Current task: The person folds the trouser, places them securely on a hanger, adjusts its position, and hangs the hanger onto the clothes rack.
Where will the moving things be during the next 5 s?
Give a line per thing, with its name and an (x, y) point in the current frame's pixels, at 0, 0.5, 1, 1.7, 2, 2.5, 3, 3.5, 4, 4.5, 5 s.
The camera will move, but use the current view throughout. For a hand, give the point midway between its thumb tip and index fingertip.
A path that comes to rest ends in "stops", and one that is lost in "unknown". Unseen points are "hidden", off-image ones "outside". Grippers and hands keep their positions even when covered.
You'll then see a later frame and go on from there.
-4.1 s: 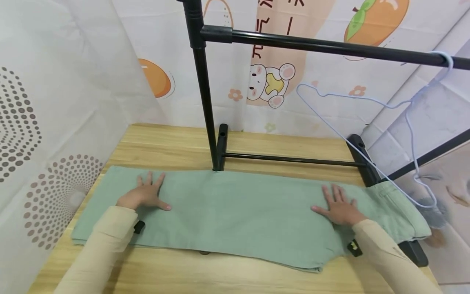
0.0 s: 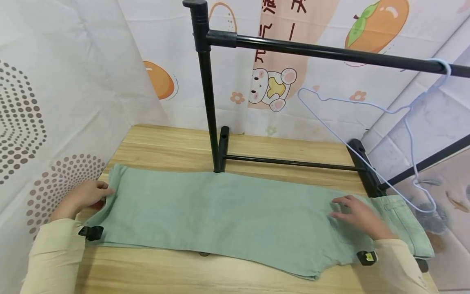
light green trousers: (251, 219) (252, 219) (253, 219) (254, 220) (257, 221) (261, 221) (265, 221) (269, 222) (273, 222) (278, 222) (282, 223)
left hand: (104, 196) (113, 191) (126, 184) (143, 182) (152, 183) (168, 185) (179, 187) (194, 191) (206, 195) (218, 194) (234, 188)
right hand: (333, 212) (321, 218) (319, 218) (320, 218) (320, 218) (320, 218) (319, 218) (320, 218) (314, 218) stops

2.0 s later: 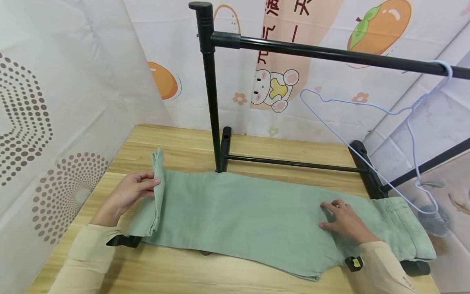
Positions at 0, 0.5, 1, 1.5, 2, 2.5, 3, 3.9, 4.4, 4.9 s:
light green trousers: (258, 220) (262, 221) (267, 221) (270, 222) (275, 222) (279, 222) (283, 223) (288, 223) stops
left hand: (155, 182) (170, 183) (182, 186) (197, 190) (208, 194) (220, 193) (236, 188) (252, 193) stops
right hand: (321, 219) (321, 219) (321, 219) (321, 219) (316, 219) (315, 220) (314, 219) (316, 218) (297, 206) (273, 200)

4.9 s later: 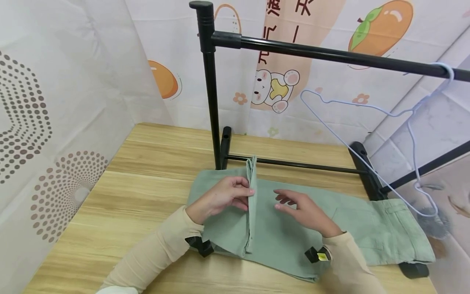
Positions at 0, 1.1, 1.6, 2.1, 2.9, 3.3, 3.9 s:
light green trousers: (288, 227) (293, 237) (290, 234) (286, 230) (288, 228) (289, 225) (295, 220)
left hand: (252, 194) (255, 196) (253, 206) (243, 236) (222, 226) (203, 221) (196, 221)
right hand: (273, 200) (254, 212) (257, 206) (258, 199) (261, 190) (270, 186) (299, 184)

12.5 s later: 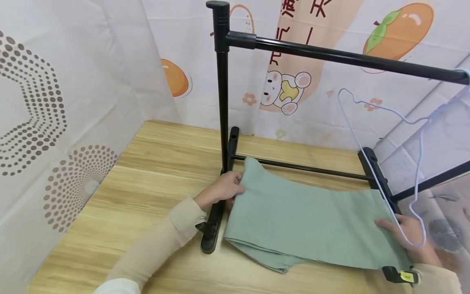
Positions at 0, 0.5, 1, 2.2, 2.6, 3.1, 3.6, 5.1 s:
light green trousers: (310, 221) (294, 216) (293, 218) (292, 222) (296, 220) (292, 221) (301, 223) (301, 225)
left hand: (242, 190) (225, 192) (221, 204) (223, 195) (225, 209) (222, 208) (227, 217) (239, 187)
right hand: (385, 222) (364, 215) unknown

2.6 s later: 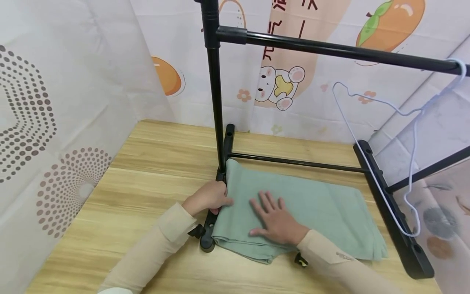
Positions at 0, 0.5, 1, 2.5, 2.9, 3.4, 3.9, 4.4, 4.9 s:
left hand: (224, 206) (220, 204) (226, 213) (236, 183) (238, 179) (237, 180) (245, 178) (239, 190) (239, 195)
right hand: (251, 217) (284, 220) (304, 222) (225, 268) (264, 228) (290, 219) (305, 212) stops

